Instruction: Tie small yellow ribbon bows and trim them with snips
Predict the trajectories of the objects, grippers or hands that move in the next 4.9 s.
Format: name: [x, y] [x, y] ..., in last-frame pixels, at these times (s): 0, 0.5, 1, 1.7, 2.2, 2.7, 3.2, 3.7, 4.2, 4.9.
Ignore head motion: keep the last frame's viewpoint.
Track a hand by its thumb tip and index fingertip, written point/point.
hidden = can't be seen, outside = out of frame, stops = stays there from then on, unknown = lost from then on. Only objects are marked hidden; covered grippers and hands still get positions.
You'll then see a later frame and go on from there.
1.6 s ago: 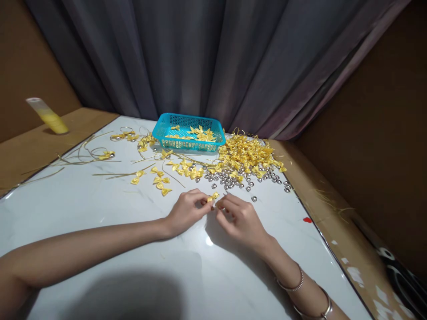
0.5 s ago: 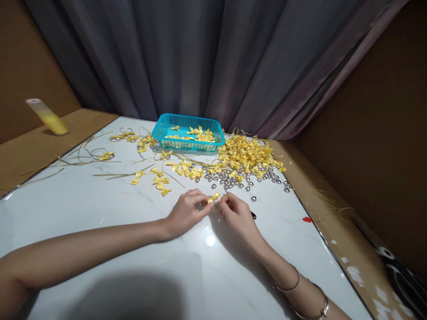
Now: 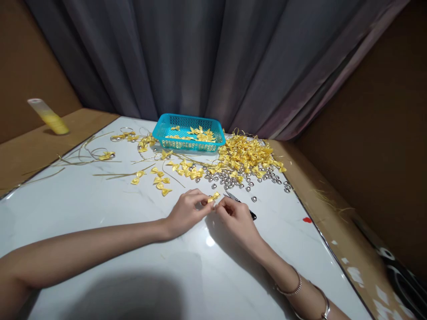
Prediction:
yellow ribbon bow with bell and gold cord: [213, 197] [214, 200] [213, 205] [217, 209] stops
left hand: [211, 202]/[213, 208] [211, 204]/[212, 212] [214, 207]/[213, 216] [217, 211]/[215, 219] [216, 209]/[214, 217] [216, 214]/[215, 219] [216, 213]/[213, 220] stops
right hand: [218, 206]/[222, 217] [222, 203]/[220, 211] [220, 200]/[216, 203] [226, 205]/[221, 210] [224, 207]/[217, 211] [224, 208]/[216, 209] [227, 208]/[220, 215] [228, 212]/[224, 218] [226, 206]/[220, 214] [228, 210]/[221, 213]

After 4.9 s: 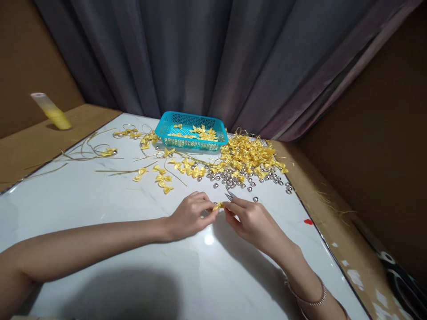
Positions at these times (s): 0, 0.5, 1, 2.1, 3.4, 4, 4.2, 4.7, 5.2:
yellow ribbon bow with bell and gold cord: [218, 206] [217, 205] [219, 208] [217, 200] [219, 197] [220, 197] [222, 197] [218, 193] [218, 199]
left hand: [218, 209]/[216, 216] [215, 207]/[215, 215] [218, 212]/[215, 219] [214, 204]/[215, 211] [217, 201]/[219, 205] [218, 200]/[219, 207] [219, 198]/[219, 206] [217, 194]/[215, 201] [217, 202]/[217, 209]
right hand: [230, 209]/[223, 212] [229, 210]/[221, 213] [230, 206]/[221, 207] [228, 209]/[219, 212] [217, 206]/[213, 212] [217, 207]/[210, 212] [217, 207]/[210, 213] [217, 206]/[225, 204] [223, 200]/[233, 190]

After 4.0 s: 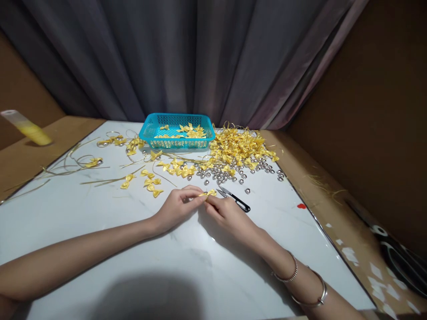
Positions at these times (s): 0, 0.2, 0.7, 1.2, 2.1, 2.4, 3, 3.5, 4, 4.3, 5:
yellow ribbon bow with bell and gold cord: [208, 194] [210, 193] [205, 190] [206, 196] [213, 225] [214, 226] [211, 221] [208, 217] [206, 218] [206, 219] [208, 210]
left hand: [205, 197]/[208, 203] [207, 194]/[207, 202] [204, 191]/[203, 198] [205, 199]/[206, 205] [214, 225]/[213, 236] [213, 225]/[212, 237] [212, 216]/[207, 224] [210, 212]/[203, 222] [209, 214]/[200, 222] [209, 216]/[199, 223] [208, 208]/[204, 214]
right hand: [206, 204]/[201, 210] [206, 204]/[200, 210] [205, 203]/[213, 200] [209, 196]/[219, 184] [229, 183]/[237, 172] [226, 185]/[228, 179] [222, 226]/[201, 206] [217, 214]/[215, 219] [213, 207]/[222, 216] [213, 206]/[222, 215] [225, 199]/[229, 207]

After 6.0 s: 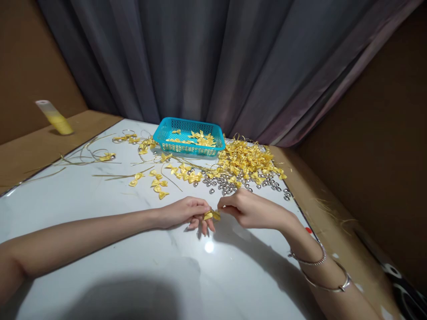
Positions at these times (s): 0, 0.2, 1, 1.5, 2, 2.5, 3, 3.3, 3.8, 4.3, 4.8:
yellow ribbon bow with bell and gold cord: [212, 215] [212, 216] [209, 221] [208, 223] [205, 218] [204, 207] [205, 200] stops
black thread snips: [245, 222] [245, 222] [245, 222] [245, 222] [245, 222] [240, 208] [221, 200] [213, 197] [210, 197] stops
left hand: [214, 209]/[207, 216] [213, 208]/[210, 210] [212, 215]/[213, 219] [212, 218]/[210, 223] [213, 210]/[209, 215] [208, 196]/[214, 200] [206, 189]/[215, 187] [207, 192]/[216, 188] [208, 193]/[217, 191] stops
right hand: [232, 209]/[231, 220] [232, 208]/[228, 216] [228, 208]/[222, 215] [233, 213]/[223, 216] [233, 205]/[235, 206] [239, 199]/[239, 205] [219, 204]/[230, 198] [210, 206]/[227, 200] [206, 202]/[222, 202] stops

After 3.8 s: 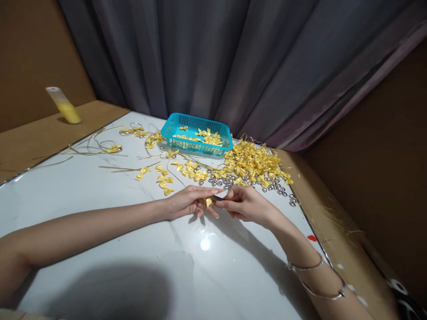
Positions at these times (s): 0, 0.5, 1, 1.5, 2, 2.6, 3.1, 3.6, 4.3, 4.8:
yellow ribbon bow with bell and gold cord: [209, 202] [209, 202] [208, 201] [207, 201] [207, 198] [207, 198] [212, 200] [217, 213] [217, 205] [226, 222]
black thread snips: [221, 198] [220, 199] [218, 198] [218, 198] [217, 196] [218, 195] [250, 210] [257, 214] [277, 224] [277, 224]
left hand: [215, 193]/[223, 191] [216, 195]/[225, 194] [215, 195]/[222, 194] [215, 194]/[223, 195] [215, 191]/[222, 189] [214, 190]/[221, 188] [215, 195]/[219, 186] [216, 213]/[228, 202] [216, 210]/[220, 201] [220, 218]/[224, 209]
right hand: [214, 202]/[229, 204] [214, 202]/[229, 205] [212, 200]/[227, 204] [212, 199]/[225, 204] [212, 200]/[224, 204] [212, 198]/[224, 203] [250, 211]/[253, 212] [223, 222]/[222, 209] [226, 212]/[226, 218] [235, 211]/[226, 217]

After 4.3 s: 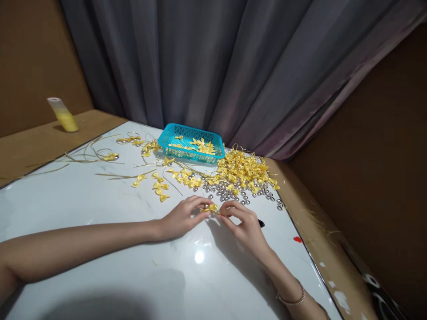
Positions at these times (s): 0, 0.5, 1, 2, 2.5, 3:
yellow ribbon bow with bell and gold cord: [211, 209] [219, 224] [210, 227] [209, 214] [209, 207] [213, 211]
left hand: [210, 213]/[213, 205] [214, 220]/[217, 212] [214, 225]/[217, 224] [209, 216]/[212, 217] [209, 210]/[211, 208] [214, 206]/[211, 211]
right hand: [219, 215]/[219, 221] [227, 214]/[219, 220] [225, 218]/[214, 212] [227, 216]/[224, 201] [230, 215]/[227, 201] [219, 217]/[220, 207]

